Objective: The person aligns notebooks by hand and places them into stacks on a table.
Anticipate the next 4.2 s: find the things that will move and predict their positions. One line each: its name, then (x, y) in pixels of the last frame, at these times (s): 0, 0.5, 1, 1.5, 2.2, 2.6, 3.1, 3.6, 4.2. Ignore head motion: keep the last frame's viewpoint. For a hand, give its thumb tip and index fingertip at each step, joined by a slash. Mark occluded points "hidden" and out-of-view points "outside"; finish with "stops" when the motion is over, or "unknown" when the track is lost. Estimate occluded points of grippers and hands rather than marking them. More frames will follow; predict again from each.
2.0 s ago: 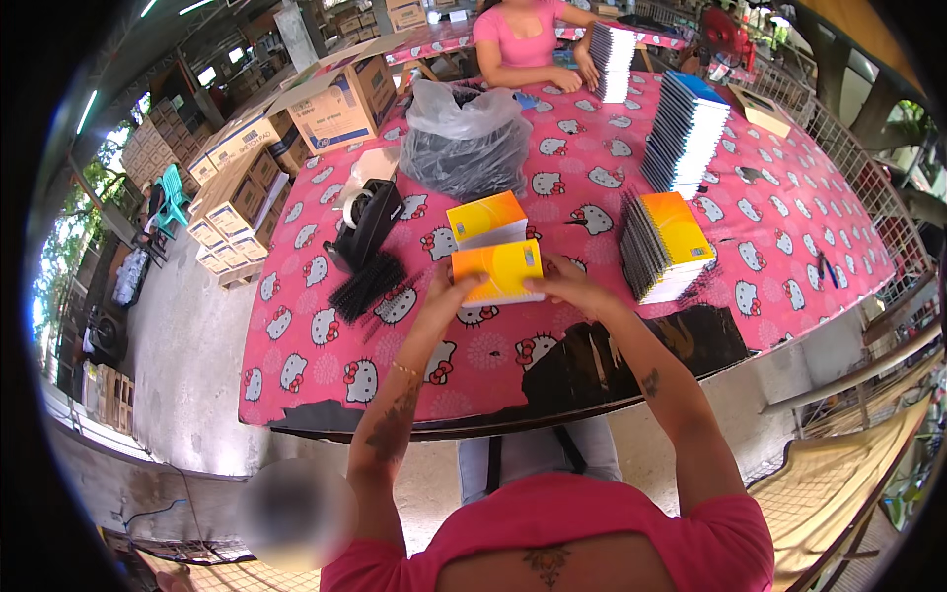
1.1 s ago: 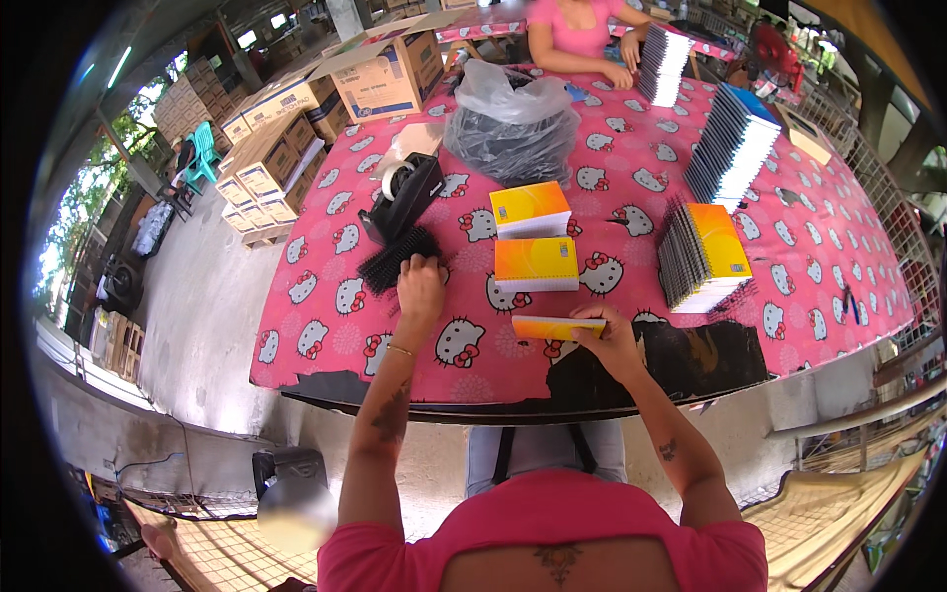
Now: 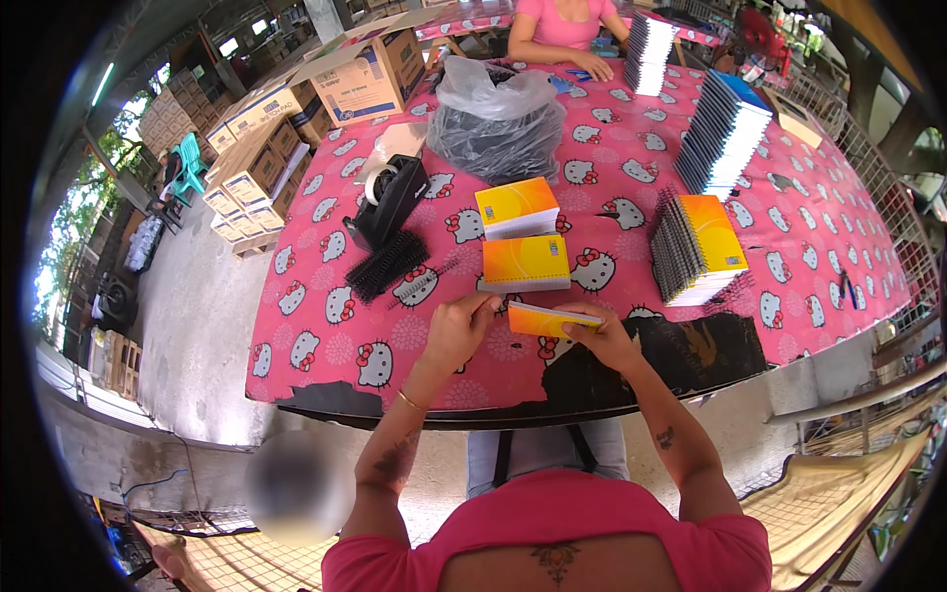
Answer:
black spiral coil: (490, 306) (500, 305) hidden hidden (555, 329) (544, 311) hidden hidden hidden
left hand: (494, 307)/(492, 300) (511, 316)/(515, 299) (521, 304)/(482, 256) (553, 345)/(518, 287) (557, 347)/(546, 299) (573, 383)/(558, 324) (567, 334)/(571, 315) (574, 335)/(569, 325) (573, 335)/(572, 324)
right hand: (565, 326)/(555, 312) (563, 331)/(553, 317) (551, 332)/(543, 315) (548, 337)/(536, 318) (555, 344)/(545, 326) (555, 341)/(545, 323) (559, 344)/(554, 335) (557, 345)/(555, 334) (580, 341)/(584, 330)

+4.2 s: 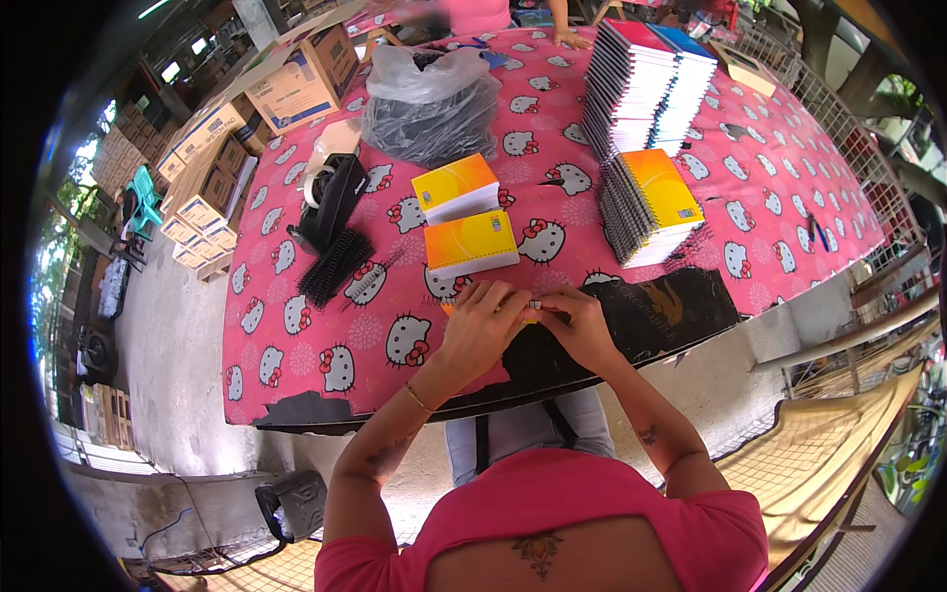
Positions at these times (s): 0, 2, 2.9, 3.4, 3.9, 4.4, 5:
yellow-orange notebook: (503, 311) (670, 188) stops
yellow-orange notebook: (471, 240) (470, 234) (507, 308) (497, 304) (499, 300) (500, 308) (510, 303)
black spiral coil: hidden hidden (384, 287) (439, 310) (430, 309) (438, 304) (480, 294)
left hand: (527, 311)/(523, 300) (466, 258)/(468, 246) (399, 290)/(394, 277) (448, 315)/(444, 288) (438, 308)/(436, 291) (449, 314)/(448, 295) (504, 324)/(468, 277)
right hand: (537, 315)/(539, 304) (560, 270)/(556, 231) (523, 308)/(520, 285) (512, 310)/(504, 296) (514, 306)/(504, 290) (518, 310)/(508, 298) (525, 300)/(519, 284)

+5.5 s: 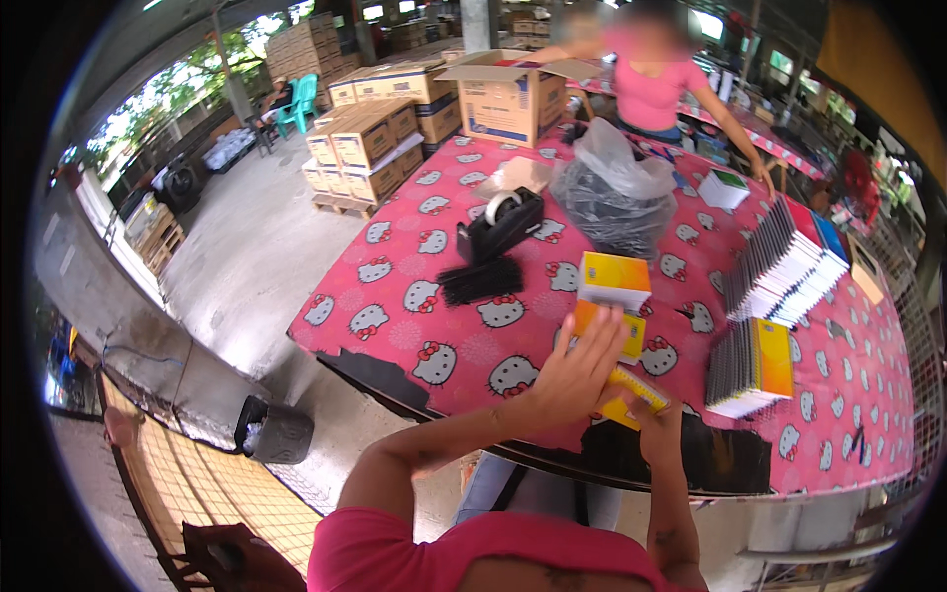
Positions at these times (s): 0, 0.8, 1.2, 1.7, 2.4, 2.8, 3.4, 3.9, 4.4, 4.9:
yellow-orange notebook: (630, 398) (623, 391) (608, 379) (623, 389) (782, 323) (778, 358) stops
yellow-orange notebook: (616, 329) (616, 329) (616, 329) (616, 329) (616, 329) (616, 329) (616, 327) (637, 396) stops
black spiral coil: (633, 382) (615, 373) (607, 369) hidden hidden hidden hidden hidden hidden hidden
left hand: (623, 407)/(618, 344) (622, 431)/(627, 373) (625, 436)/(634, 381) (632, 389)/(634, 379) (747, 344)/(759, 340) (741, 359)/(755, 353) (603, 366)/(626, 346) (565, 350)/(560, 318) (511, 305)/(515, 287) (599, 391)/(601, 369)
right hand: (632, 400)/(630, 386) (615, 400)/(612, 383) (609, 400)/(608, 385) (641, 399)/(641, 387) (772, 397)/(811, 375) (765, 400)/(796, 377) (660, 395)/(680, 368) (645, 403)/(652, 393) (639, 406)/(645, 393) (639, 404)/(642, 392)

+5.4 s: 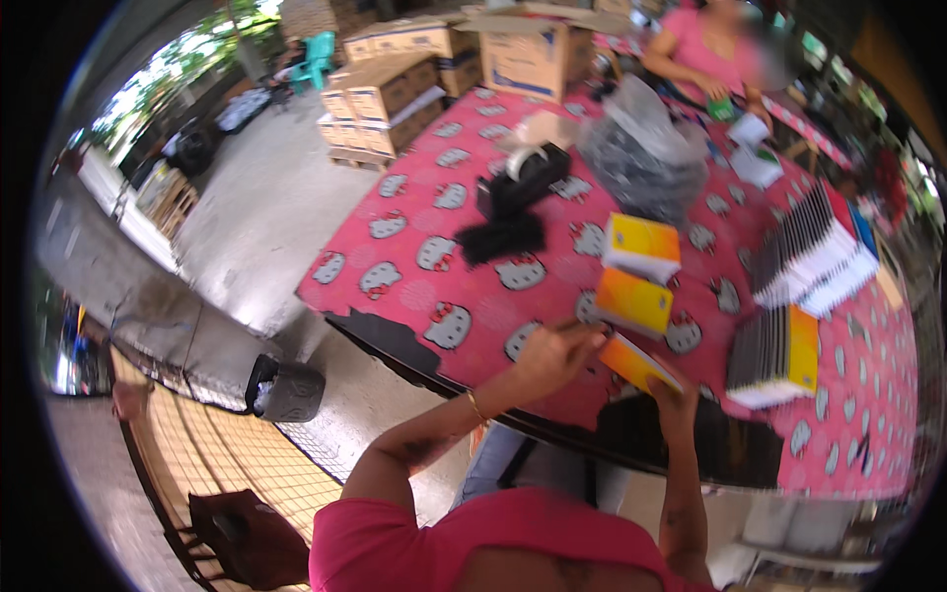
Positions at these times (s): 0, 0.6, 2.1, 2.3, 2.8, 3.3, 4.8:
yellow-orange notebook: (639, 366) (638, 371) (635, 382) (634, 382) (635, 384) (637, 386) (652, 404)
left hand: (596, 342)/(599, 326) (601, 353)/(611, 340) (610, 358)/(618, 350) (608, 363)/(617, 354) (612, 365)/(616, 352) (615, 368)/(620, 349) (631, 382)/(637, 362)
right hand: (648, 382)/(651, 364) (643, 384)/(644, 367) (648, 392)/(648, 377) (648, 394)/(648, 378) (648, 393)/(649, 377) (650, 394)/(653, 376) (651, 406)/(653, 388)

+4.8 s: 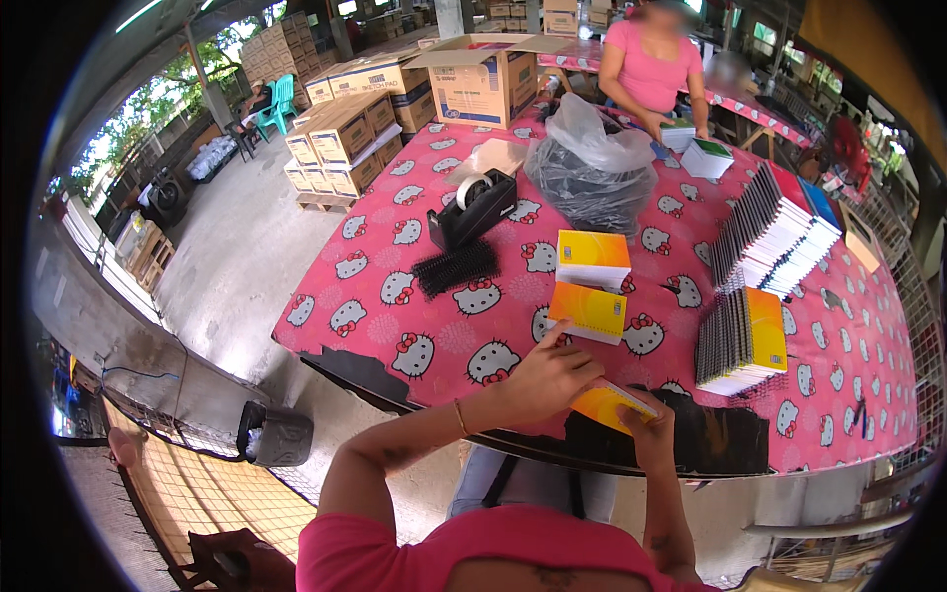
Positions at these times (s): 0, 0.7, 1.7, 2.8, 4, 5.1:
yellow-orange notebook: (613, 406) (608, 388) (587, 370) (597, 385) (762, 322) (768, 327)
yellow-orange notebook: (587, 309) (587, 309) (587, 309) (587, 309) (583, 304) (597, 386)
black spiral coil: hidden (613, 371) (591, 359) hidden hidden hidden
left hand: (594, 388)/(597, 368) (612, 426)/(612, 363) (610, 418)/(613, 359) (609, 385)/(612, 372) (568, 336)/(581, 321) (471, 293)/(470, 282)
right hand: (620, 409)/(620, 391) (612, 395)/(614, 375) (597, 384)/(595, 374) (628, 394)/(631, 382) (733, 343)/(750, 314) (610, 396)/(615, 382)

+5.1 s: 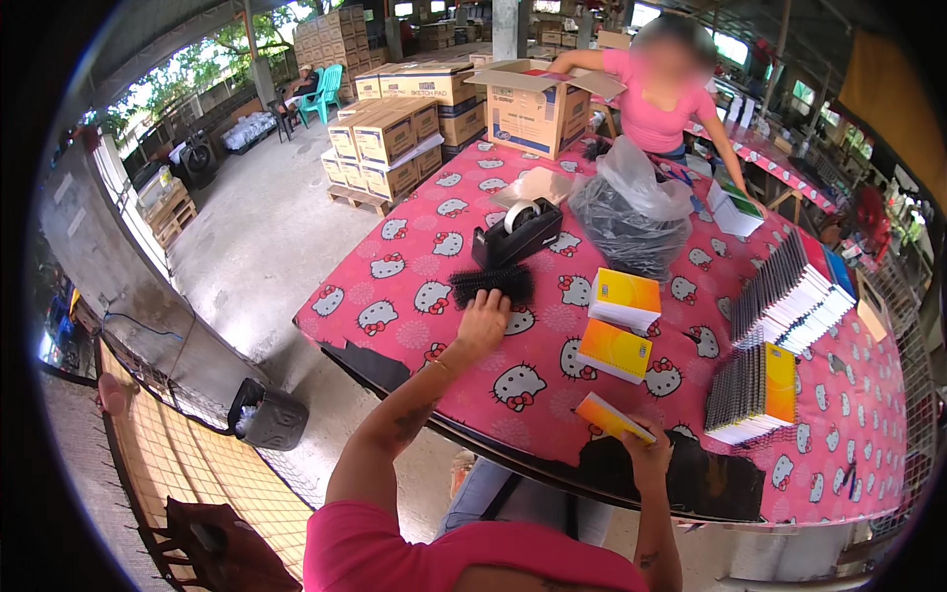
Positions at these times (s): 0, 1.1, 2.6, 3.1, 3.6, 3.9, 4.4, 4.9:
yellow-orange notebook: (614, 420) (616, 419) (612, 414) (610, 416) (628, 418) (636, 417) (640, 420) (622, 426)
black spiral coil: hidden hidden (570, 382) (570, 378) (622, 390) (641, 400) (651, 403) (631, 422)
left hand: (506, 314)/(506, 303) (520, 313)/(517, 302) (575, 389)/(582, 379) (580, 396)/(588, 382) (603, 439)/(610, 388) (613, 447)/(623, 393) (634, 450)/(640, 389) (609, 443)/(630, 400)

